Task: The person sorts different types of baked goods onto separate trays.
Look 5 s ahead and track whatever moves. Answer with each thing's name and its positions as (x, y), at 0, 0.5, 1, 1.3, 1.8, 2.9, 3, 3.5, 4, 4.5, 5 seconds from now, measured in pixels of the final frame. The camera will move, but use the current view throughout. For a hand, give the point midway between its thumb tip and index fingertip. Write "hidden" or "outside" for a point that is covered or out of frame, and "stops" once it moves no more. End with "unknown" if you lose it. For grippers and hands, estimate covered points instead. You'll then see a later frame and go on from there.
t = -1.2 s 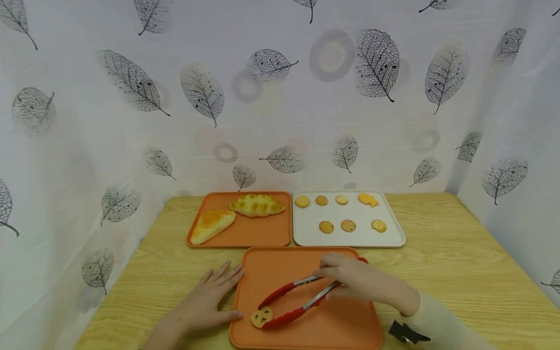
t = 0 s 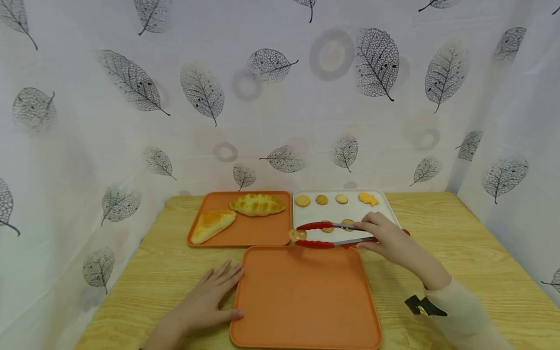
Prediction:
red and steel tongs: (339, 234) (345, 226) (347, 222) (346, 224) (349, 226) (347, 225) (347, 225) (348, 230) (348, 229) (350, 228) (356, 222)
round smiley-face cookie: (297, 235) (305, 227) (310, 221) (309, 224) (310, 224) (306, 223) stops
right hand: (353, 238) (355, 228) (356, 224) (356, 227) (358, 228) (356, 228) (356, 228) (359, 234) (359, 233) (360, 234) (368, 229)

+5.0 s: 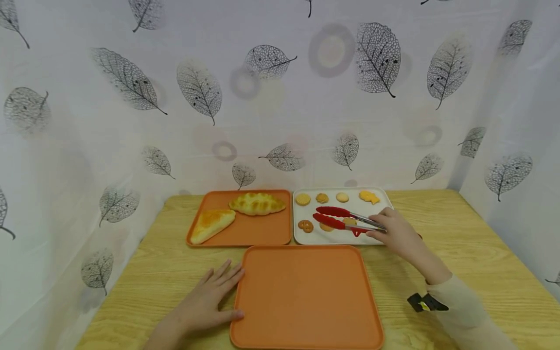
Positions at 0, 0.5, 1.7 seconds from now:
red and steel tongs: (357, 222) (397, 221) hidden
right hand: (369, 228) (409, 230) unknown

